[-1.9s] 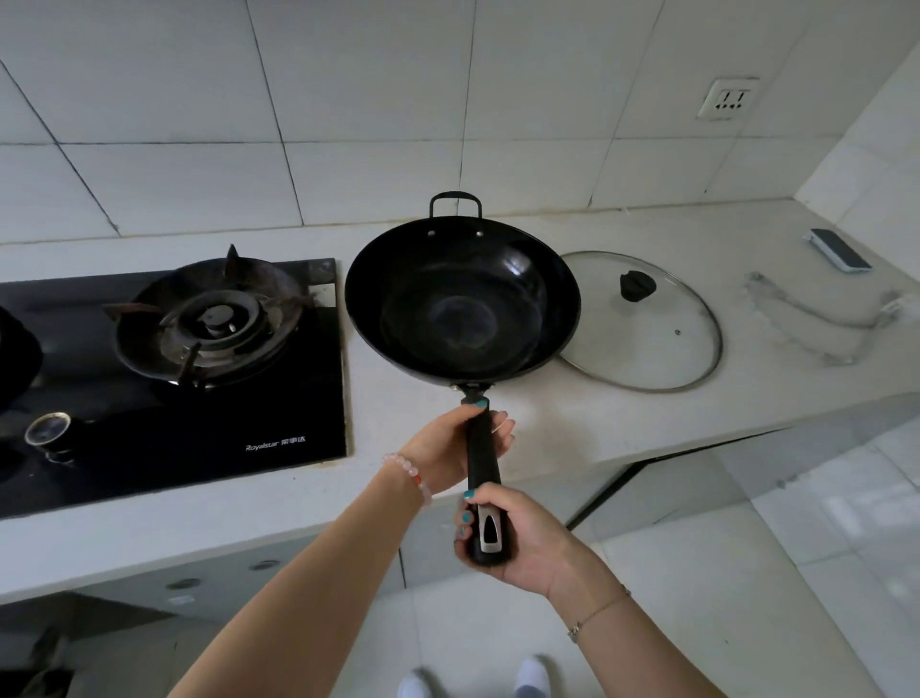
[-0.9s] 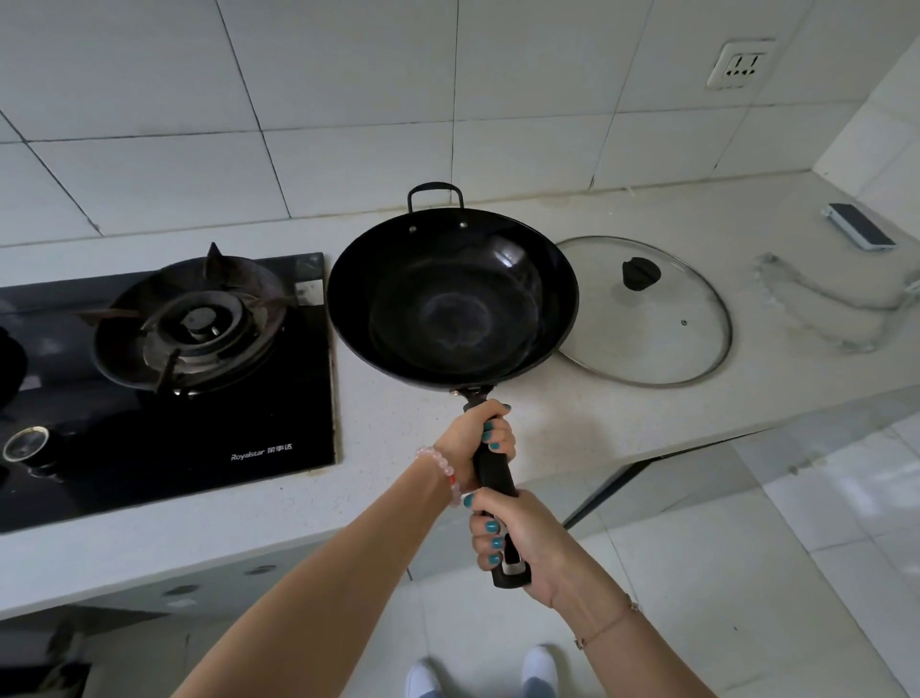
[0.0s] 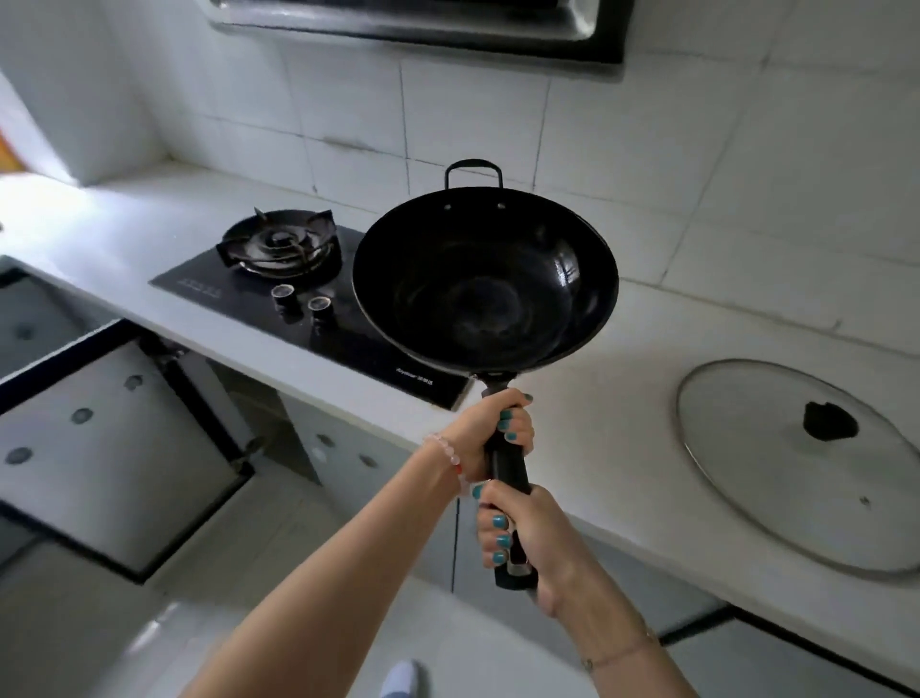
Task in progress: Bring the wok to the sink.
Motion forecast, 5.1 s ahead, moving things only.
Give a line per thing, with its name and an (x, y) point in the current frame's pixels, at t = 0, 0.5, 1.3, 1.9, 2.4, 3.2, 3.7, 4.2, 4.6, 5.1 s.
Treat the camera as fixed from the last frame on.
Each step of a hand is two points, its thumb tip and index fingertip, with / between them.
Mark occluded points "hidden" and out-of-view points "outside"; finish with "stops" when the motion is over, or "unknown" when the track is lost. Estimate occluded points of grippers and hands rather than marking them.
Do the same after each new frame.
black wok with long handle: (484, 282) (108, 355) outside outside outside outside outside outside outside outside
left hand: (533, 405)/(502, 412) (264, 447)/(220, 484) outside outside outside outside outside outside outside outside
right hand: (471, 498)/(491, 507) (215, 607)/(226, 609) outside outside outside outside outside outside outside outside

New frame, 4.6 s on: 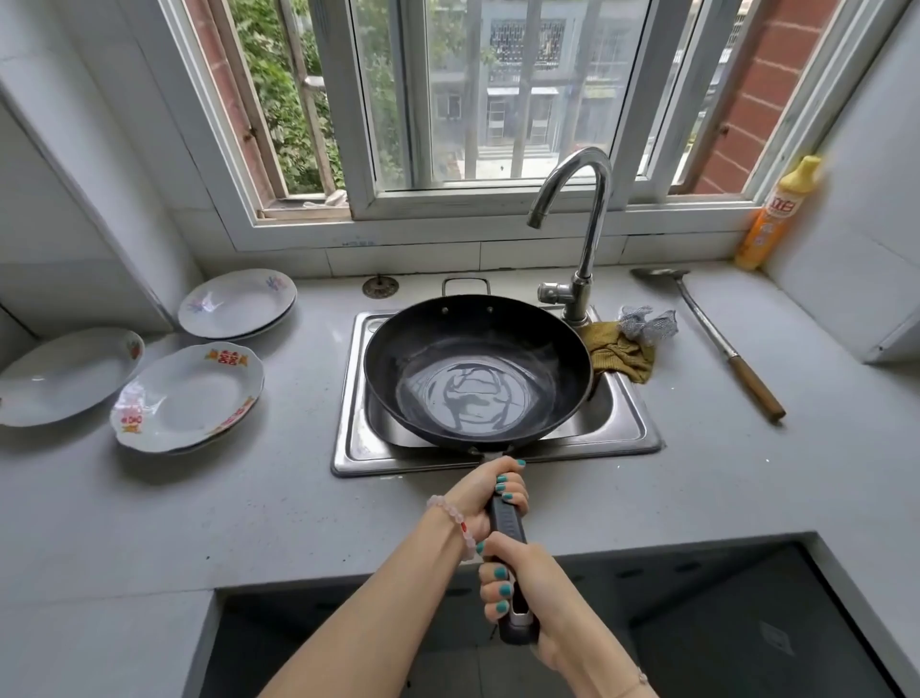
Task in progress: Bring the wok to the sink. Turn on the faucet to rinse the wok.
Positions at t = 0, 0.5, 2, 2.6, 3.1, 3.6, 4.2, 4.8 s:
black wok with long handle: (477, 371) (471, 372) (493, 360) stops
chrome faucet lever: (551, 292) (551, 292) (549, 291) (546, 292) (545, 294) (543, 294) (531, 294) (543, 293)
left hand: (526, 467)/(499, 475) (517, 462)/(512, 470) (509, 461)/(522, 470) (512, 460)/(524, 469) (507, 447)/(518, 458) (509, 446)/(521, 457) (507, 446)/(518, 456) (509, 458)/(521, 469)
right hand: (475, 555)/(480, 557) (472, 534)/(478, 538) (554, 312)/(550, 295) (559, 311)/(538, 307) (560, 309)/(558, 298) (561, 285)/(558, 290) (552, 287)/(533, 294) (580, 338)/(561, 330)

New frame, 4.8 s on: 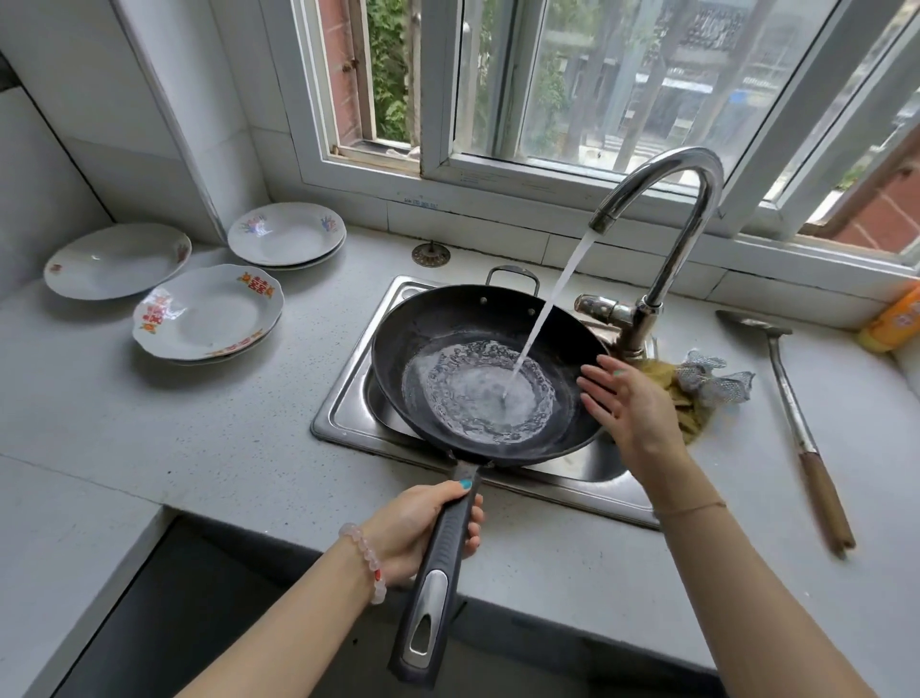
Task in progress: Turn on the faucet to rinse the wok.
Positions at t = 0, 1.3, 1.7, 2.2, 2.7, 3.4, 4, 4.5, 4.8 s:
black wok with long handle: (493, 374) (481, 388) (485, 385) (483, 386) (475, 387) (467, 384) (464, 370) (463, 374) (475, 372)
left hand: (477, 486)/(487, 502) (476, 578)/(470, 584) (477, 560)/(460, 580) (482, 535)/(469, 564) (407, 474)/(416, 490) (487, 493)/(483, 507) (499, 498)/(469, 504) (510, 487)/(491, 497) (515, 500)/(494, 505)
right hand: (612, 375)/(595, 358) (436, 466)/(445, 475) (430, 455)/(447, 475) (433, 458)/(436, 469) (477, 503)/(438, 533) (398, 585)/(407, 589) (407, 600)/(418, 601) (422, 600)/(442, 599) (429, 608)/(464, 620)

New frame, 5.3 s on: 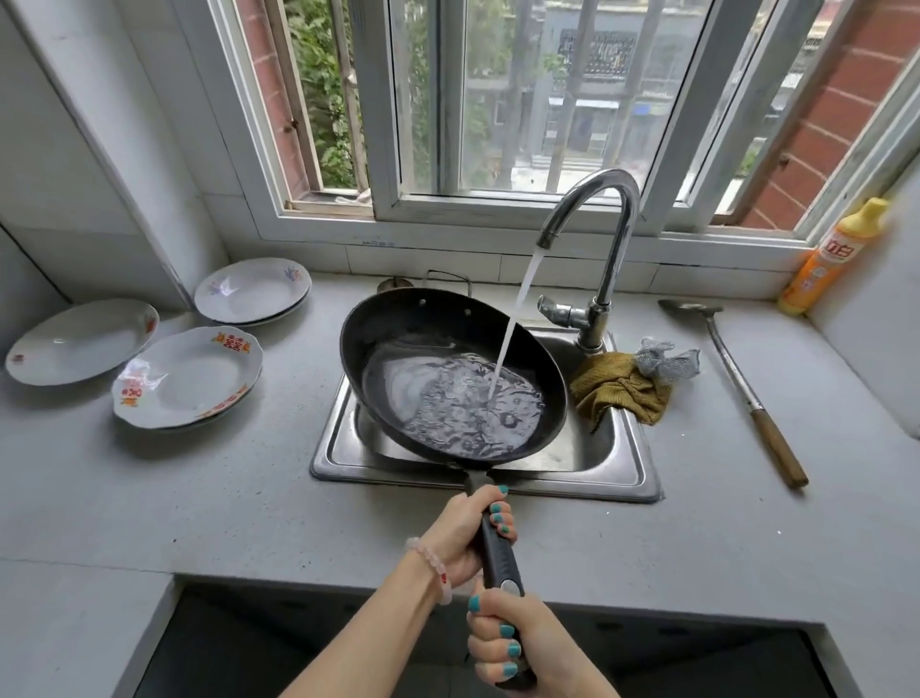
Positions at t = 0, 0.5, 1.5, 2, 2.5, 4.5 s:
black wok with long handle: (453, 376) (455, 393) (397, 346) hidden hidden hidden
left hand: (510, 494)/(493, 500) (517, 500)/(500, 509) (468, 470)/(457, 469) unknown
right hand: (457, 619)/(491, 616) (473, 632)/(491, 622) unknown

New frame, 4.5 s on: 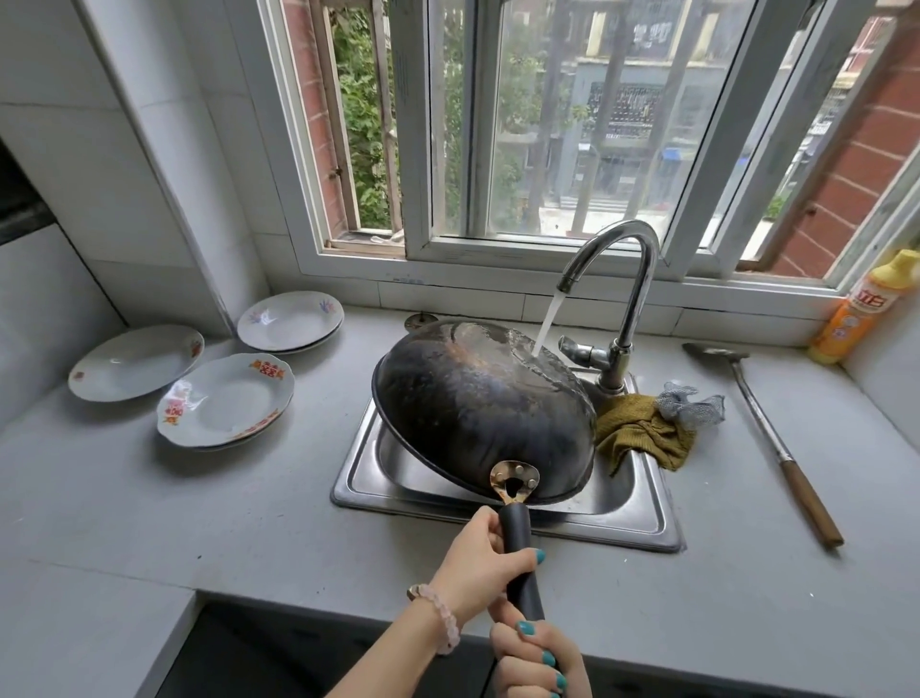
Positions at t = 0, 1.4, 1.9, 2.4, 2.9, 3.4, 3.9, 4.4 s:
black wok with long handle: hidden hidden (532, 401) (546, 391) (557, 385) (544, 386) (500, 393) (443, 410)

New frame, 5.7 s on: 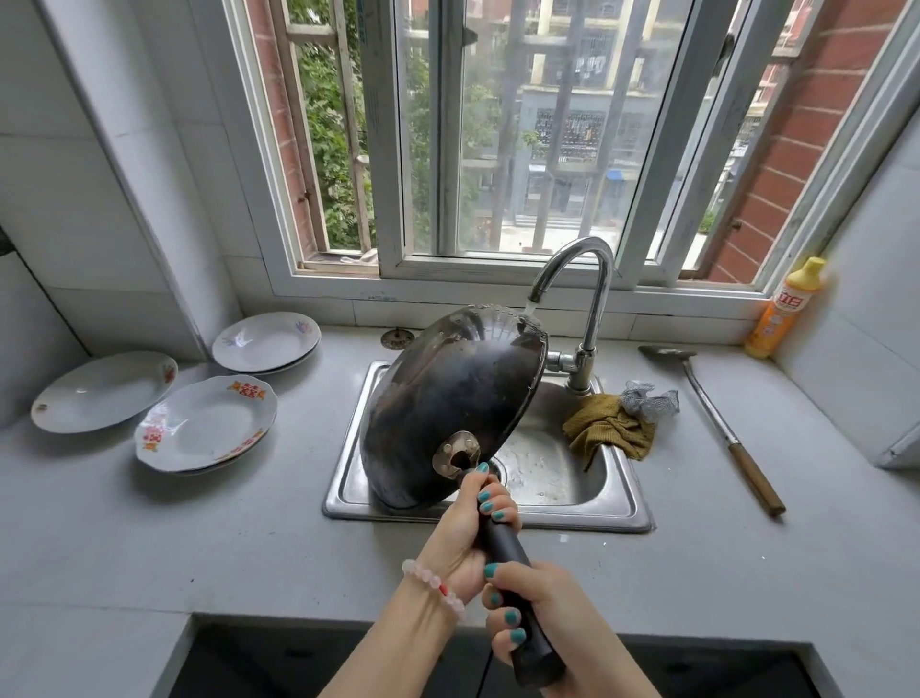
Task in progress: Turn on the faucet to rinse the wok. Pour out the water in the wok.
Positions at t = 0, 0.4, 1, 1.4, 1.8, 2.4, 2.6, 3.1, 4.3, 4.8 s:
black wok with long handle: (451, 406) (438, 385) (470, 421) (490, 429) (488, 431) (480, 436) (480, 434) (488, 429) (492, 426) (485, 431)
left hand: (490, 466)/(491, 487) (490, 460)/(495, 480) (528, 509)/(529, 517) (541, 515)/(537, 519) (530, 514)/(535, 521) (502, 507)/(516, 523) (510, 508)/(519, 523) (507, 509)/(519, 528) (506, 503)/(520, 519) (507, 519)/(522, 534)
right hand: (477, 581)/(488, 581) (494, 578)/(507, 563) (539, 600)/(556, 577) (544, 593)/(560, 575) (525, 603)/(545, 574) (489, 572)/(476, 589) (540, 529)/(528, 560) (560, 377)/(548, 361) (556, 365)/(542, 352) (579, 440)/(561, 418)

